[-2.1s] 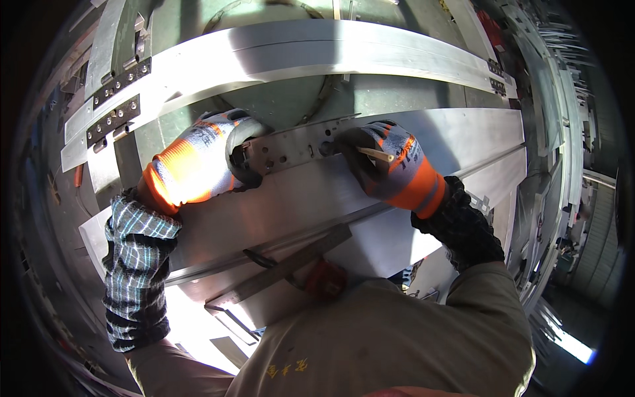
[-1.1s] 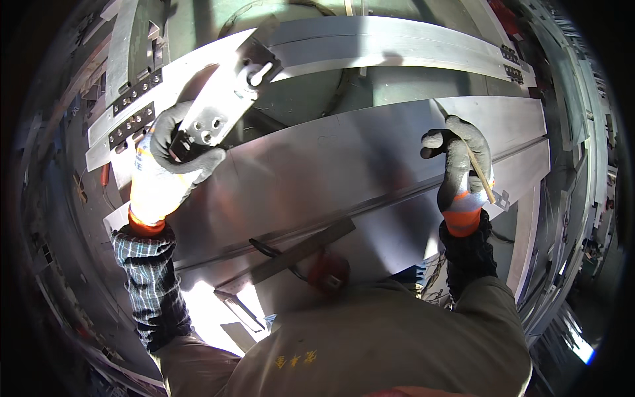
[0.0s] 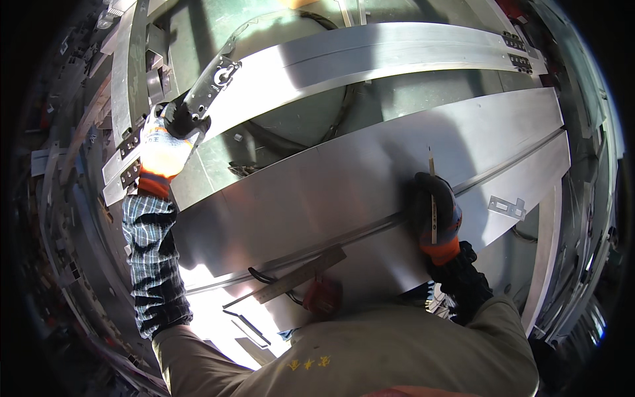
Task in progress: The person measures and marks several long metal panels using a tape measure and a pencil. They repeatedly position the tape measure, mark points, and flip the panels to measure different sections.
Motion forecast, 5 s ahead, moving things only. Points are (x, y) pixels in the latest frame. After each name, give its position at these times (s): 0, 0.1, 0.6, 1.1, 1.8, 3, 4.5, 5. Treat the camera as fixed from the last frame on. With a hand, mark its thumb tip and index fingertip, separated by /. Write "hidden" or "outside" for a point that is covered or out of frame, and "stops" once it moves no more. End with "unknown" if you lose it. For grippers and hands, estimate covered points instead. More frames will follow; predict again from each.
wooden pencil: (433, 198) (435, 201) (451, 218) (428, 208) (529, 206) (466, 199) (473, 232) (473, 216)
left hand: (189, 120)/(188, 106) (190, 126)/(188, 108) (206, 208)/(197, 166) (223, 224)/(211, 182) (221, 230)/(202, 197) (285, 292)/(287, 284) (242, 184)/(231, 173) (244, 160)/(232, 152)
right hand: (418, 195)/(419, 179) (417, 201)/(420, 185) (426, 223)/(429, 209) (412, 217)/(414, 197) (510, 220)/(522, 199) (451, 201)/(455, 186) (470, 232)/(468, 229) (464, 216)/(467, 217)

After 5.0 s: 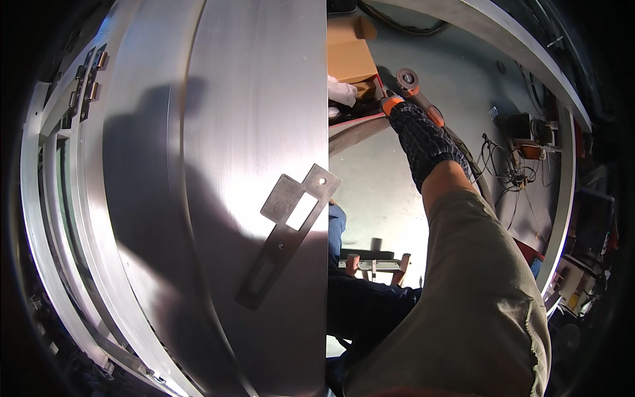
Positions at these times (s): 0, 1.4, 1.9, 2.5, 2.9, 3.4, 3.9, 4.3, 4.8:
wooden pencil: (383, 89) hidden outside (166, 391) (197, 368) (198, 366) (197, 365) stops
black door handle plate: hidden outside outside (221, 380) (218, 385) (223, 385) stops
left hand: (212, 370)/(207, 369) outside outside outside (241, 396)/(221, 396) outside/(225, 396) outside stops

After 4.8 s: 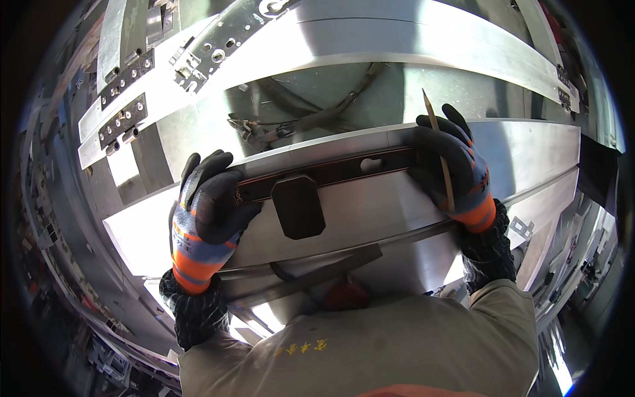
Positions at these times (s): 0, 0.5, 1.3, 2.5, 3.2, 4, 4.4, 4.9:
wooden pencil: (440, 149) (439, 150) (435, 152) (449, 151) (444, 162) (457, 167) (317, 223) (265, 187)
black door handle plate: (327, 174) (331, 173) (336, 170) (338, 170) (336, 164) (334, 167) (270, 171) (262, 173)
left hand: (253, 206)/(241, 173) (253, 206)/(239, 173) (290, 234)/(256, 163) (300, 205)/(295, 168) (306, 198)/(302, 172) (312, 198)/(303, 167) (316, 197)/(311, 178) (309, 212)/(303, 196)
right hand: (412, 169)/(415, 134) (410, 168)/(412, 133) (407, 169)/(409, 136) (419, 166)/(426, 131) (427, 170)/(407, 158) (427, 179)/(416, 159) (307, 216)/(257, 209) (268, 214)/(240, 200)

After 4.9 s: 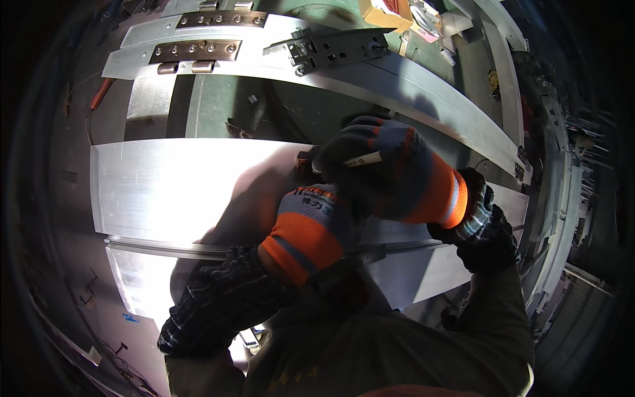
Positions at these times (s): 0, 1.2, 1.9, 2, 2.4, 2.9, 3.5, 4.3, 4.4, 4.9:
wooden pencil: (352, 162) (339, 171) (429, 160) (440, 169) (494, 256) hidden hidden hidden hidden (375, 250)
black door handle plate: (306, 164) (307, 161) (349, 190) (363, 207) (491, 226) (453, 299) (415, 245) hidden hidden hidden
left hand: (338, 208)/(337, 193) (335, 201)/(337, 172) (380, 235)/(395, 198) (388, 253)/(406, 214) (299, 292)/(317, 250) (237, 237)/(243, 213) (213, 236)/(211, 208) (245, 278)/(240, 247) (242, 280)/(232, 248) (323, 309)/(327, 269)
right hand: (338, 187)/(324, 166) (344, 190)/(319, 172) (404, 202)/(407, 168) (409, 207)/(411, 178) (476, 253)/(491, 243) (438, 292)/(442, 291) (409, 247)/(408, 247) (480, 282)/(489, 276) (481, 279)/(490, 272) (338, 309)/(352, 276)

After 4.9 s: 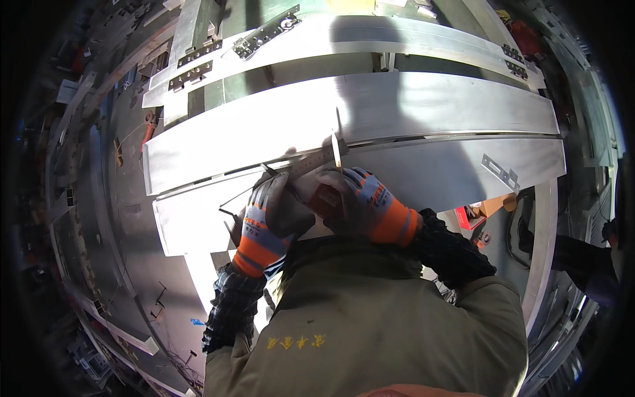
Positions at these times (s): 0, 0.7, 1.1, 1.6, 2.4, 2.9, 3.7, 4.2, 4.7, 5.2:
wooden pencil: (336, 151) (372, 137) (339, 117) (284, 51) (308, 66) (304, 66) (298, 87) (370, 50) (404, 87) (400, 91)
red tape measure: (326, 200) (321, 192) (322, 174) (270, 188) (285, 198) (291, 198) (289, 193) (309, 175) (371, 176) (377, 182)
left hand: (310, 222)/(296, 175) (319, 216)/(306, 153) (326, 194)/(315, 128) (277, 171)/(282, 178) (270, 168)/(269, 163) (266, 172)/(267, 170) (269, 165)/(268, 159) (283, 160)/(281, 161) (346, 148)/(343, 149) (356, 153)/(348, 153)
right hand: (327, 223)/(318, 176) (340, 206)/(346, 146) (333, 186)/(324, 138) (272, 83)/(269, 58) (290, 98)/(290, 78) (288, 100)/(284, 71) (288, 101)/(285, 83) (363, 54)/(358, 33) (392, 89)/(391, 72) (384, 92)/(385, 73)

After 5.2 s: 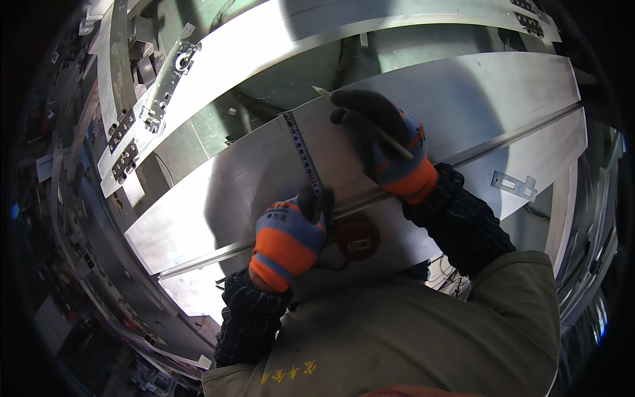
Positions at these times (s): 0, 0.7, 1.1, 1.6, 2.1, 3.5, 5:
wooden pencil: (367, 124) (355, 149) (355, 158) (353, 158) (353, 156) (411, 258) (437, 183)
red tape measure: (356, 238) (359, 239) (358, 240) (359, 239) (359, 239) (369, 252) hidden
left hand: (326, 205)/(318, 200) (330, 203)/(320, 206) (322, 211)/(320, 201) (326, 217)/(320, 208) (326, 220)/(322, 204) (330, 274)/(316, 254) (218, 267)/(207, 249)
right hand: (342, 129)/(337, 99) (327, 153)/(315, 133) (331, 162)/(321, 147) (323, 181)/(316, 143) (330, 159)/(318, 147) (373, 268)/(387, 234) (459, 179)/(451, 184)

